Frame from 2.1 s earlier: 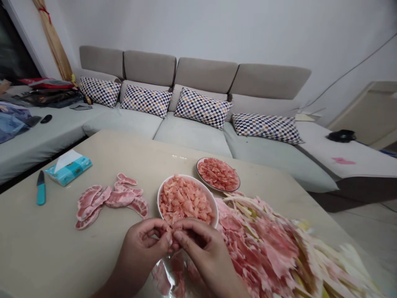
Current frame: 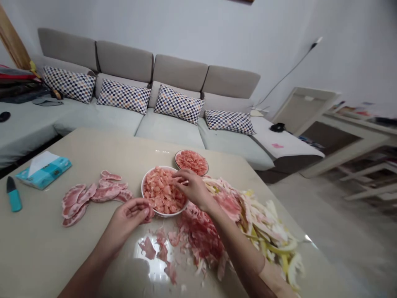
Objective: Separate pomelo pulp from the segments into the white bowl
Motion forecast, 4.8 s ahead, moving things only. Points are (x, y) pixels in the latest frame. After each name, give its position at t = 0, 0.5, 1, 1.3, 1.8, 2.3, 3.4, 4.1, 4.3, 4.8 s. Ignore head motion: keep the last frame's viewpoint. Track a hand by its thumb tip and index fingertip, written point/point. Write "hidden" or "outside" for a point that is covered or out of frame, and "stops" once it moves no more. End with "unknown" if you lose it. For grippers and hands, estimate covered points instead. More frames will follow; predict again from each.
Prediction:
pink pomelo segment: (125, 195) (125, 195) (125, 195) (125, 195) (125, 195) (125, 195) (126, 203) (133, 207) (136, 209) (141, 266)
pink membrane scraps: (155, 248) (155, 248) (155, 248) (155, 248) (182, 250) hidden hidden hidden hidden hidden
left hand: (152, 208)/(152, 204) (157, 238)/(166, 233) (143, 239)/(154, 236) (131, 241)/(138, 228) (181, 230)/(180, 219) (126, 232)/(125, 218) (127, 201)/(126, 192) unknown
right hand: (177, 180)/(173, 178) (176, 238)/(171, 238) (171, 229)/(171, 233) (184, 191)/(177, 188) (233, 226)/(220, 220) (178, 205)/(177, 194) (180, 193)/(180, 185) (182, 293)/(173, 294) (172, 272)/(165, 263) (160, 255)/(156, 264)

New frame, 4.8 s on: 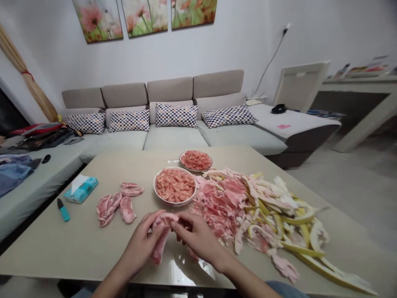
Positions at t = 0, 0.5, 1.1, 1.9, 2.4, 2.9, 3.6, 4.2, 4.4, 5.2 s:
pink pomelo segment: (161, 236) (168, 234) (159, 234) (171, 235) (176, 238) (161, 225) (171, 234) (171, 231) (171, 231) (164, 236)
left hand: (163, 223)/(166, 212) (169, 228)/(175, 221) (159, 219)/(169, 224) (171, 222)/(174, 217) (176, 229)/(176, 228) (156, 213)/(156, 207) (168, 220)/(169, 213) (173, 228)/(171, 223) (175, 234)/(171, 228) (157, 219)/(160, 212)
right hand: (171, 221)/(170, 230) (182, 227)/(184, 240) (215, 205)/(222, 215) (177, 226)/(173, 224) (181, 227)/(181, 234) (212, 201)/(218, 215) (177, 231)/(171, 234) (178, 233)/(182, 240) (183, 230)/(186, 235) (208, 209)/(204, 209)

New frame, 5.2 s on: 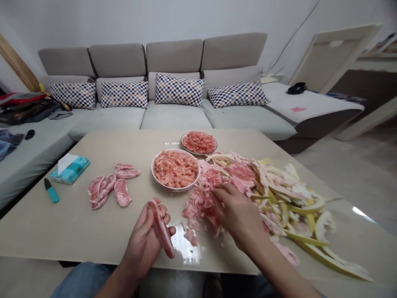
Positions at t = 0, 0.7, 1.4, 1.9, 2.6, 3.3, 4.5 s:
pink pomelo segment: (162, 228) (179, 221) (170, 221) (174, 221) (176, 227) (179, 235) (173, 231)
left hand: (154, 208)/(158, 201) (168, 218)/(174, 199) (174, 227)/(164, 201) (177, 226)/(169, 208) unknown
right hand: (214, 197)/(208, 196) (184, 219)/(182, 227) (182, 219)/(179, 217) (189, 225)/(182, 225) (202, 212)/(194, 209) (236, 190)/(228, 187) (208, 204)/(202, 205)

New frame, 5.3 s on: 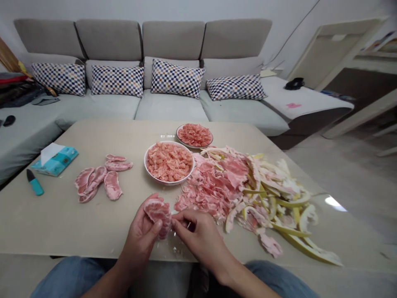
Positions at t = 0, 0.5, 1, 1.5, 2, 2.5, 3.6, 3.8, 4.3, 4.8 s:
pink pomelo segment: (159, 215) (165, 221) (164, 218) (163, 220) (159, 224) (161, 219) (154, 217) (154, 214) stops
left hand: (162, 218)/(156, 196) (162, 219)/(158, 194) (161, 215)/(156, 192) (163, 219)/(162, 205) (156, 214)/(158, 201) (159, 208)/(161, 210) (151, 207)/(151, 195) (151, 205)/(149, 191) (156, 213)/(143, 195) (151, 212)/(139, 194)
right hand: (173, 218)/(168, 226) (184, 222)/(181, 227) (174, 222)/(169, 222) (175, 225)/(175, 233) (203, 199)/(207, 216) (195, 205)/(190, 205) (207, 201)/(208, 210) (199, 207)/(196, 214) (169, 232)/(169, 236) (168, 230)/(162, 234)

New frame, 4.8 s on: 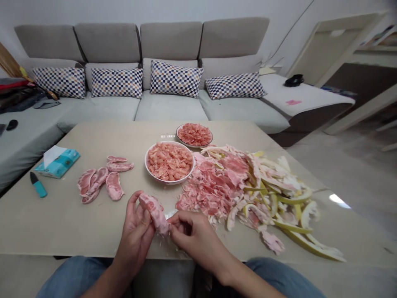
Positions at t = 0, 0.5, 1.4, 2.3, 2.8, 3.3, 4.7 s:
pink pomelo segment: (155, 213) (158, 216) (154, 217) (150, 220) (153, 220) (150, 222) (169, 233)
left hand: (152, 211)/(140, 193) (157, 213)/(147, 192) (149, 209)/(148, 191) (145, 207)/(155, 192) (147, 205)/(154, 196) (149, 202)/(157, 197) (169, 216)/(177, 216)
right hand: (169, 229)/(164, 233) (175, 229)/(172, 233) (199, 199)/(189, 194) (192, 200)/(192, 211) (201, 201)/(199, 209) (188, 215)/(182, 213) (177, 225)/(177, 236)

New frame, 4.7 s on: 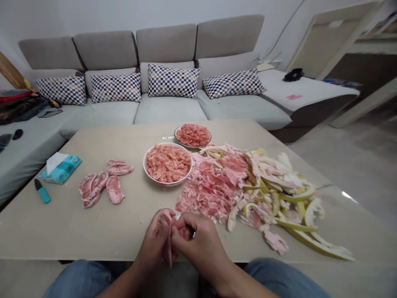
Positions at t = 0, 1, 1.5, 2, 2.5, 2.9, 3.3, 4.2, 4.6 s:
pink pomelo segment: (167, 235) (166, 235) (157, 236) (159, 234) (166, 231) (166, 233) (148, 228) (172, 231) (162, 209)
left hand: (166, 217)/(175, 218) (165, 216)/(170, 225) (163, 213)/(166, 240) (162, 217)/(173, 214) (170, 223)/(173, 225) (167, 224)/(172, 238) (150, 218)/(162, 218) (173, 235)/(170, 224) (165, 221)/(159, 199)
right hand: (174, 227)/(175, 237) (174, 230)/(177, 241) (187, 220)/(189, 227) (177, 217)/(174, 211) (178, 211)/(174, 217) (180, 208)/(179, 215) (218, 179)/(215, 180) (182, 216)/(177, 207) (172, 220)/(179, 215)

